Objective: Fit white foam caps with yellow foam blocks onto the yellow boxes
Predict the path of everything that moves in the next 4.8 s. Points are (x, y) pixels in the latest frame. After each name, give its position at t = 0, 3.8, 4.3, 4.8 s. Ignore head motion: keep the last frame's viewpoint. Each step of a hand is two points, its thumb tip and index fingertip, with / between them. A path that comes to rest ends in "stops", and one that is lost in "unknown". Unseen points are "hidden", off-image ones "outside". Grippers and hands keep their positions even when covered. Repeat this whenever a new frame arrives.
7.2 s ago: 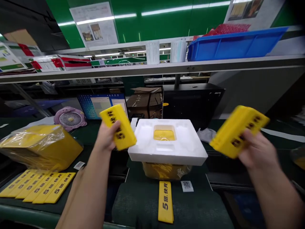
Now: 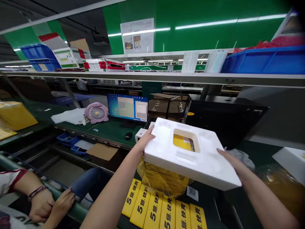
white foam cap: (188, 151) (170, 150) stops
yellow foam block with black print: (137, 201) (131, 129) (149, 133) (147, 135)
yellow foam block with black print: (191, 216) (243, 150) (196, 141) (191, 143)
left hand: (153, 136)/(152, 126) (130, 118)/(128, 118) (156, 129)/(146, 116) (150, 124)/(152, 120)

